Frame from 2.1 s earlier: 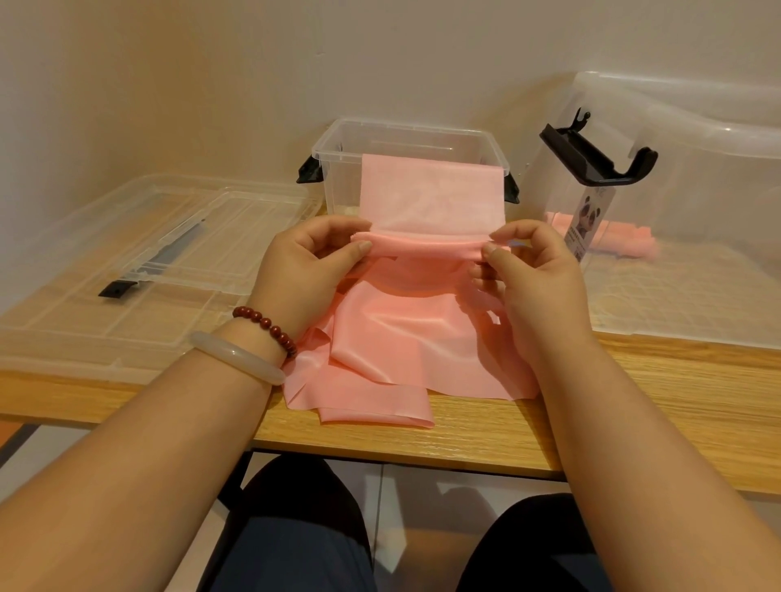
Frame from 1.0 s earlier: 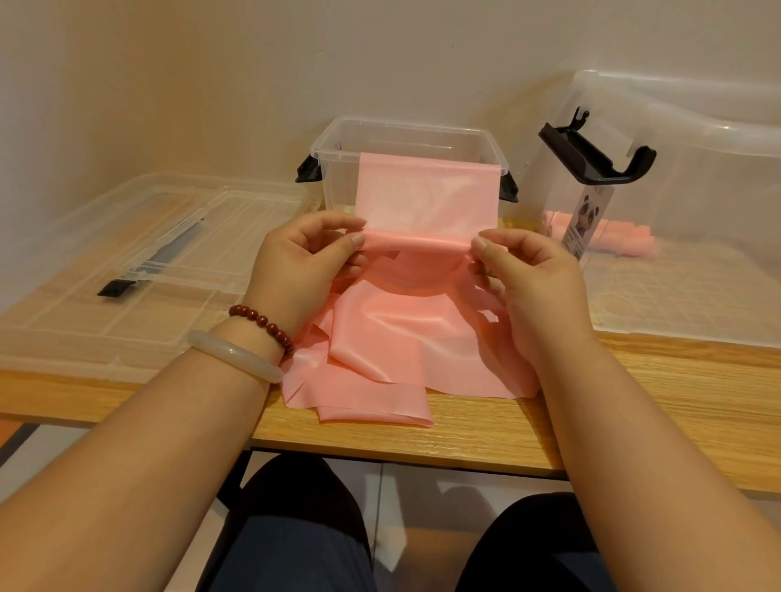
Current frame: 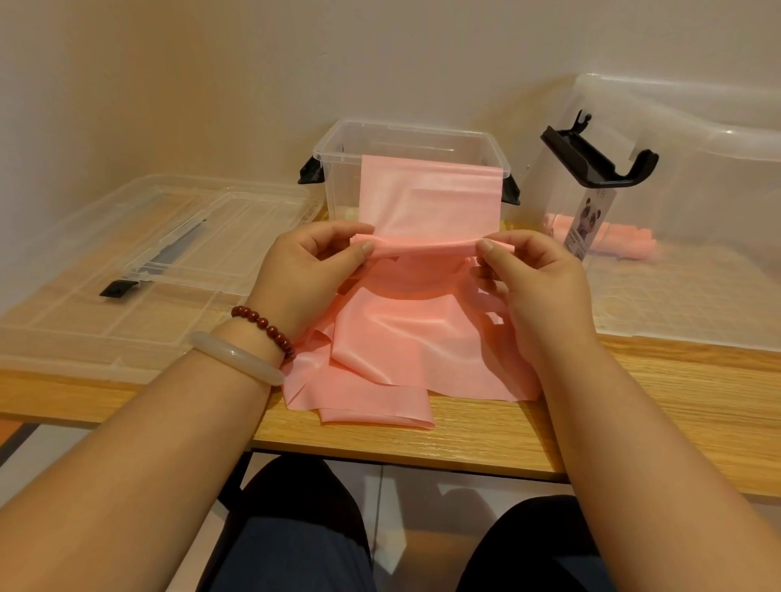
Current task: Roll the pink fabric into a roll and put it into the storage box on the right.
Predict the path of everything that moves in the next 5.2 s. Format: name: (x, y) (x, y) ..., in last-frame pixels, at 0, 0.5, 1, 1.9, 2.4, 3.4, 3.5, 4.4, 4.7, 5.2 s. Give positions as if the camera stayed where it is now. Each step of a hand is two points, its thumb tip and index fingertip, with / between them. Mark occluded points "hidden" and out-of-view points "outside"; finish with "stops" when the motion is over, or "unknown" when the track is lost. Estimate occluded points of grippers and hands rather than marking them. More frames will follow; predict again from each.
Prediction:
right hand: (481, 244)/(480, 240) (481, 244)/(480, 242) (469, 257)/(474, 244) (474, 254)/(474, 256) (475, 251)/(478, 239) (481, 245)/(478, 239) (482, 244)/(478, 239) (491, 245)/(480, 235) (494, 242)/(496, 238) (478, 255)/(482, 233)

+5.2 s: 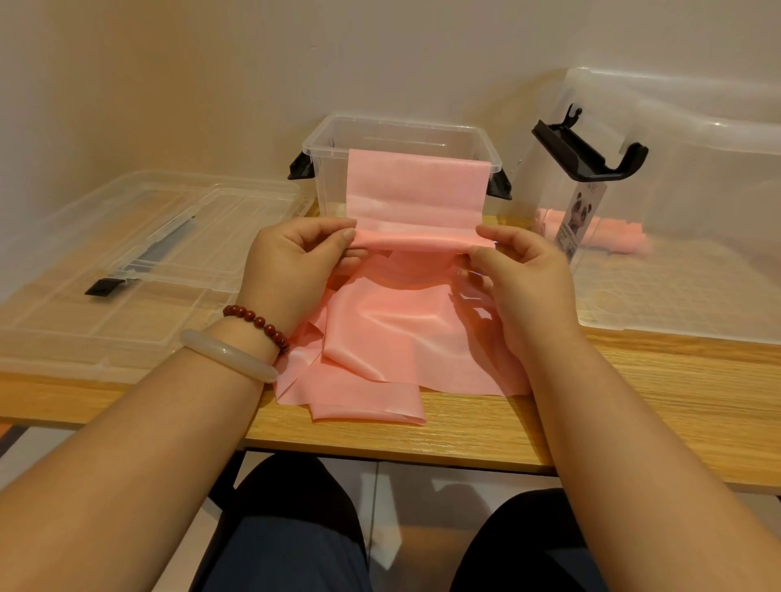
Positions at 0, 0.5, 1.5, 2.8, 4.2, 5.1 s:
right hand: (469, 250)/(473, 228) (483, 235)/(474, 238) (487, 238)/(481, 234) (467, 240)/(468, 230) (472, 237)/(465, 248) (470, 241)/(467, 237)

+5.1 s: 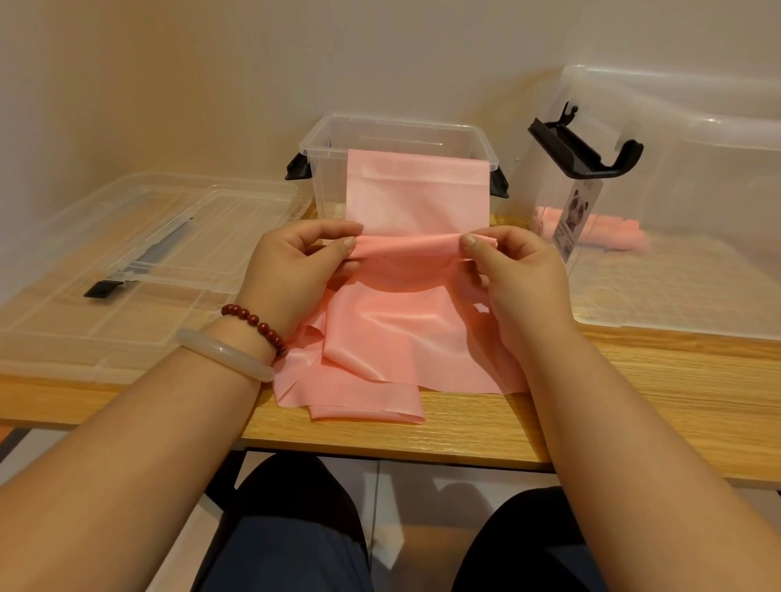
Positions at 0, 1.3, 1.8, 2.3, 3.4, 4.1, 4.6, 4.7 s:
left hand: (351, 242)/(360, 227) (362, 249)/(366, 233) (354, 243)/(362, 230) (360, 244)/(365, 240) (365, 255)/(367, 237) stops
right hand: (467, 239)/(464, 236) (464, 233)/(463, 233) (457, 238)/(456, 245) (447, 251)/(453, 239) (455, 240)/(453, 246) stops

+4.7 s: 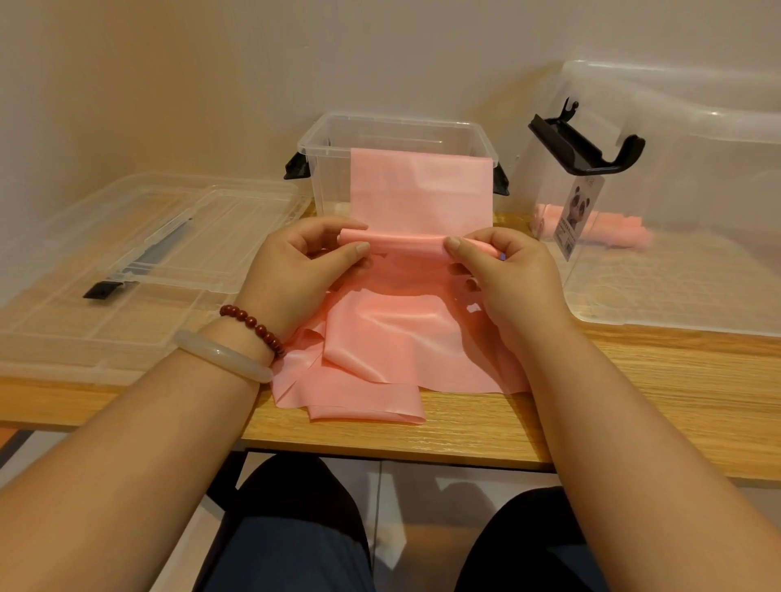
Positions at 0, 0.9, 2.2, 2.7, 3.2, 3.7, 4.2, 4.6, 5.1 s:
right hand: (450, 237)/(452, 250) (441, 255)/(452, 229) (441, 254)/(451, 234) (442, 242)/(444, 254) (442, 245)/(446, 254) (440, 248)/(446, 255) (442, 248)/(447, 247) (440, 246)/(450, 231) (448, 234)/(450, 240)

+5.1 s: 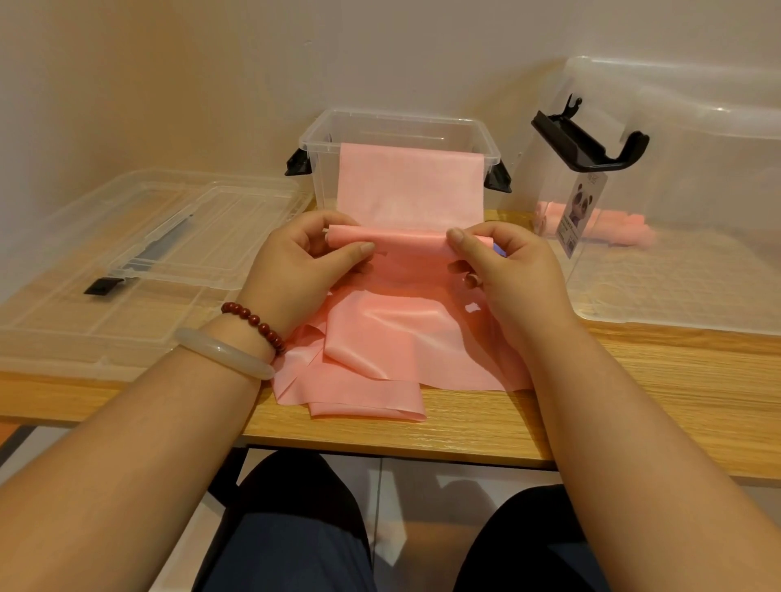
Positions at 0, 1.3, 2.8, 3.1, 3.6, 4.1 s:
right hand: (450, 231)/(452, 237) (442, 244)/(447, 230) (441, 245)/(447, 246) (438, 247)/(444, 238) (442, 240)/(442, 248) (441, 244)/(445, 253)

